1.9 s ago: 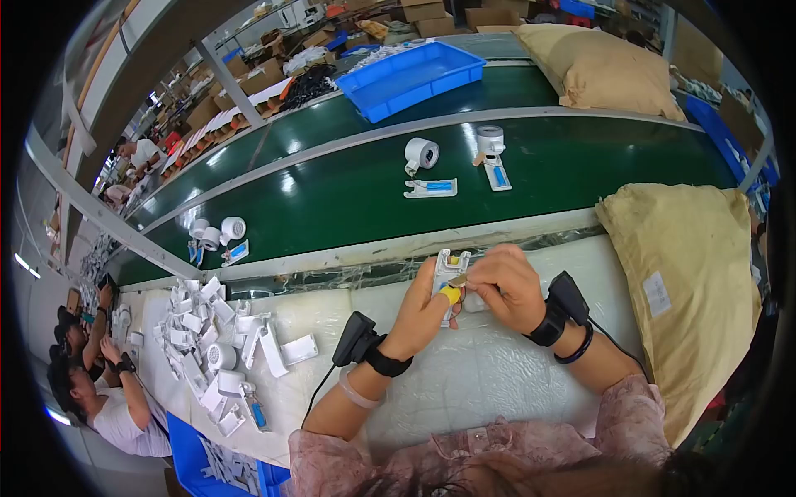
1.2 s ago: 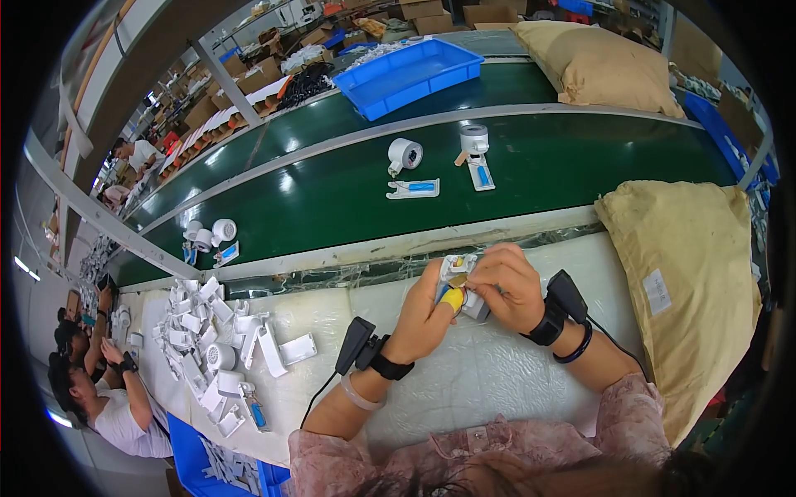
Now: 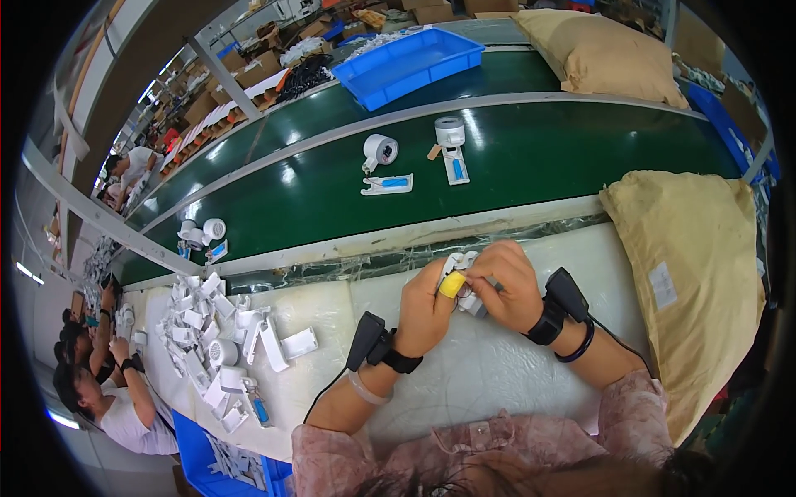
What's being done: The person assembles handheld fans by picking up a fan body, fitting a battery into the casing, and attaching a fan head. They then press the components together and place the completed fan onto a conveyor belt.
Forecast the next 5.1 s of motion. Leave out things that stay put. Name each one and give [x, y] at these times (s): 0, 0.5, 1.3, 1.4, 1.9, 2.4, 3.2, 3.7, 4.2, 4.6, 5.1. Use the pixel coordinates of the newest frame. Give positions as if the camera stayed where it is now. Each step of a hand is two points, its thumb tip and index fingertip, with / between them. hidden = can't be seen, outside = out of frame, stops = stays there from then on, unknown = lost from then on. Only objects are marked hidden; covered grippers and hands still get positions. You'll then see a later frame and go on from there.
white handheld fan with blue battery: [461, 285] [307, 216] [217, 241] stops
white handheld fan with blue battery: [383, 165] [383, 165] [377, 187] [409, 230] [457, 299] [446, 289] [457, 268] [462, 268] [468, 270] stops
left hand: [453, 278]/[457, 263] [294, 209]/[277, 197] [353, 184]/[357, 178] [386, 209]/[392, 204] [450, 299]/[455, 273] [439, 278]/[452, 265] [439, 255]/[451, 242] [448, 278]/[465, 242] [454, 281]/[470, 246] [455, 281]/[468, 248] [465, 274]/[469, 245]
right hand: [473, 279]/[473, 273] [469, 272]/[462, 254] [474, 271]/[465, 253] [477, 265]/[471, 239] [473, 277]/[470, 254] [476, 288]/[478, 282] [484, 263]/[487, 259] [476, 274]/[478, 269] unknown

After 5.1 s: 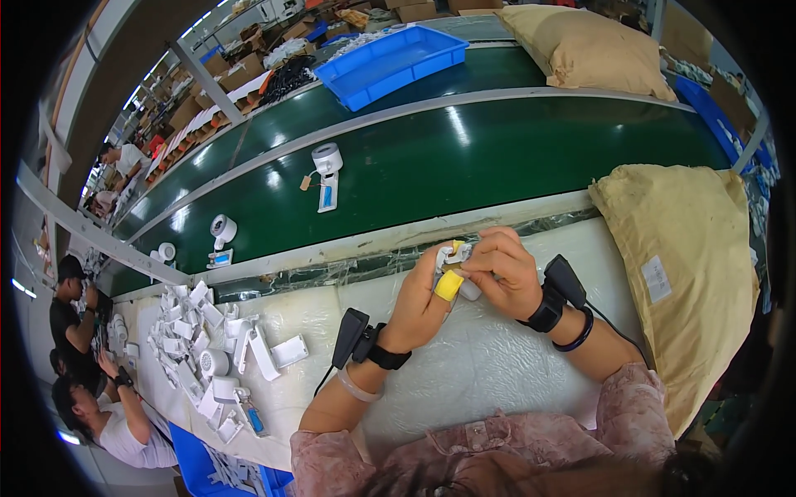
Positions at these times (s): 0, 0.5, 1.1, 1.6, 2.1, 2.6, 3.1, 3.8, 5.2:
white handheld fan with blue battery: [458, 271] [458, 272] [462, 270] [459, 272] [398, 217] [351, 206] stops
white handheld fan with blue battery: [328, 175] [328, 175] [328, 175] [328, 175] [328, 175] [286, 185] [283, 194] [410, 403] [474, 394]
left hand: [453, 276]/[456, 246] [453, 277]/[454, 253] [456, 271]/[463, 252] [455, 271]/[463, 261] [363, 192]/[356, 176] [291, 207]/[279, 204] [276, 194]/[274, 187] [437, 355]/[448, 313] [459, 367]/[467, 331]
right hand: [466, 274]/[467, 267] [467, 276]/[467, 268] [469, 275]/[470, 270] [470, 274]/[467, 273] [466, 271]/[458, 250] [456, 290]/[443, 281] [457, 288]/[451, 286] [463, 323]/[447, 308] [496, 365]/[501, 361]

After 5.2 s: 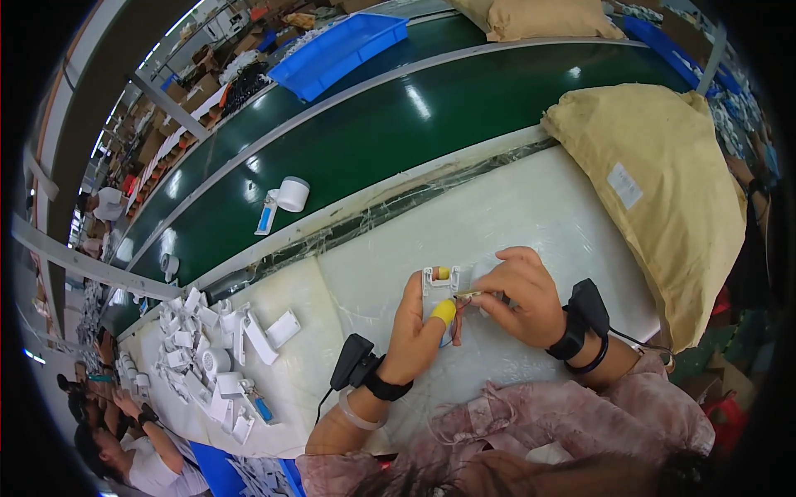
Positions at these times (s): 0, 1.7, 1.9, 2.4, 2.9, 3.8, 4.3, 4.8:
left hand: [445, 306]/[444, 270] [455, 324]/[460, 292] [453, 326]/[461, 294] [451, 325]/[464, 294] [464, 326]/[462, 290] [462, 312]/[461, 291] [408, 278]/[445, 278] [407, 272]/[432, 270]
right hand: [481, 297]/[483, 289] [481, 309]/[479, 306] [482, 310]/[479, 307] [485, 307]/[478, 307] [482, 305]/[479, 301] [478, 309]/[477, 307] [466, 329]/[459, 257] [495, 275]/[480, 236]

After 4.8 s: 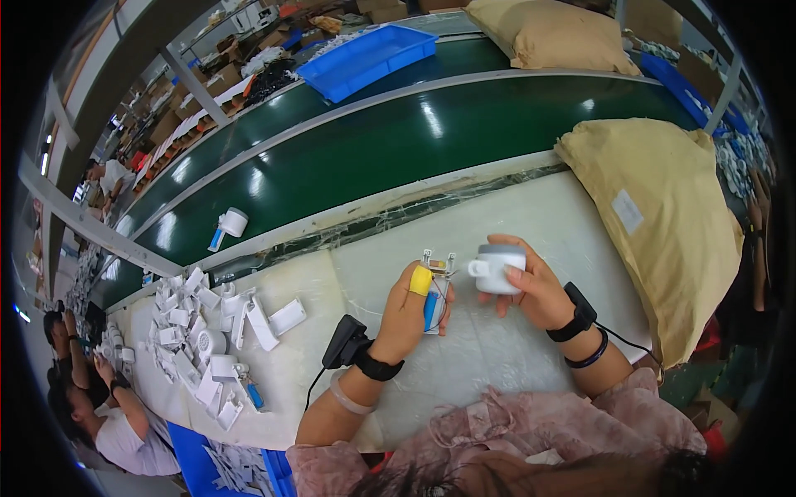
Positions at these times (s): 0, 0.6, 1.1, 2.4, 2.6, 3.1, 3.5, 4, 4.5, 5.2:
white handheld fan with blue battery: [463, 278] [480, 283] [486, 293] [433, 292] [430, 289] [429, 285] [428, 287] [420, 276] [432, 266] [441, 288]
white plastic handle cover: [287, 317] [287, 317] [287, 317] [287, 317] [287, 317] [287, 317] [287, 317] [287, 317] [295, 314] [325, 310]
left hand: [422, 269]/[445, 270] [455, 290]/[473, 286] [458, 293]/[481, 305] [430, 267]/[432, 251] [427, 267]/[426, 250] [428, 268]/[420, 248] [424, 267]/[417, 249] [412, 254]/[404, 238] [417, 253]/[426, 239] [417, 256]/[420, 239]
right hand: [507, 277]/[492, 244] [503, 292]/[502, 231] [502, 281]/[493, 250] [486, 302]/[468, 281] [476, 314]/[455, 292] [476, 324]/[449, 287] [460, 343]/[451, 281] [391, 296]/[374, 278] [314, 310]/[304, 296] [332, 315]/[332, 288]

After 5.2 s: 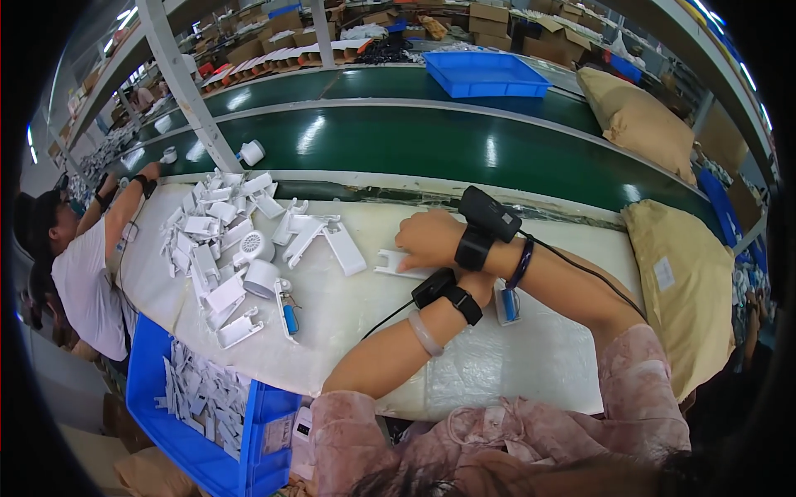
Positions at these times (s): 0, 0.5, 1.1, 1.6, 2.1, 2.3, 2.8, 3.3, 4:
white handheld fan with blue battery: [505, 286] [499, 280] [505, 256] [507, 258] [511, 262] [512, 259] [519, 253] [502, 238] [502, 233]
white plastic handle cover: [400, 263] [388, 254] [532, 282] [522, 282] [520, 292] [522, 291] [532, 284] [522, 270] [520, 267]
left hand: [498, 250]/[503, 238] [495, 249]/[501, 236] [509, 234]/[498, 223] [514, 241]/[497, 224] [521, 264]/[497, 218] [519, 268]/[495, 210] [526, 253]/[511, 210] [514, 239]/[500, 205] [510, 236]/[495, 204]
right hand: [404, 272]/[411, 248] [402, 261]/[410, 240] [525, 295]/[535, 273] [513, 298]/[527, 276] [511, 298]/[527, 277] [508, 300]/[515, 290] [523, 297]/[509, 292] [507, 310]/[509, 287] [516, 296]/[508, 289]

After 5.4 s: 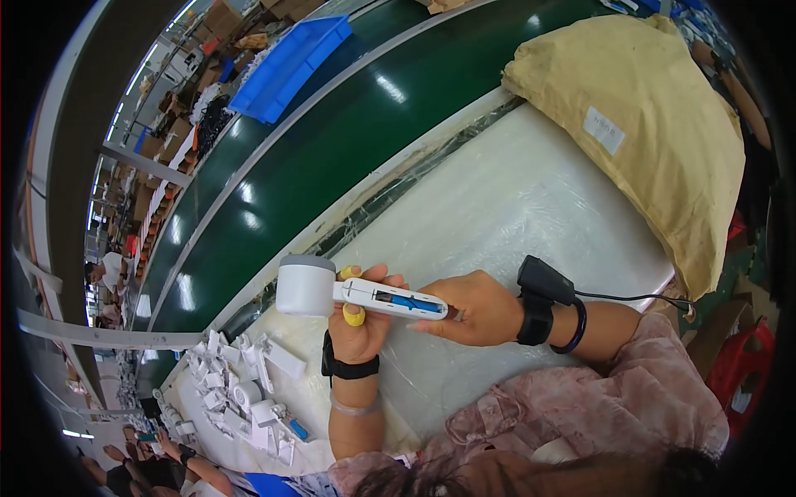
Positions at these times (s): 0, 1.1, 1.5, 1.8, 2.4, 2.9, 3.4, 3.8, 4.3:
white handheld fan with blue battery: [351, 292] [370, 268] [370, 273] [368, 273] [362, 274] [358, 275] [360, 275] [363, 276] [374, 274]
white plastic handle cover: [393, 306] [393, 282] [400, 279] [398, 278] [395, 277] [392, 277] [396, 278] [401, 281] [415, 285]
left hand: [345, 303]/[354, 265] [358, 265]/[382, 251] [365, 268]/[384, 256] [364, 268]/[383, 256] [361, 271]/[374, 257] [356, 271]/[369, 258] [357, 272]/[366, 258] [360, 275]/[370, 258] [381, 274]/[383, 255]
right hand: [420, 330]/[420, 308] [421, 323]/[419, 291] [427, 304]/[425, 272] [431, 299]/[427, 271] [429, 299]/[426, 262] [427, 297]/[422, 257] [416, 304]/[418, 291] [419, 299]/[427, 296] [420, 299]/[431, 290]

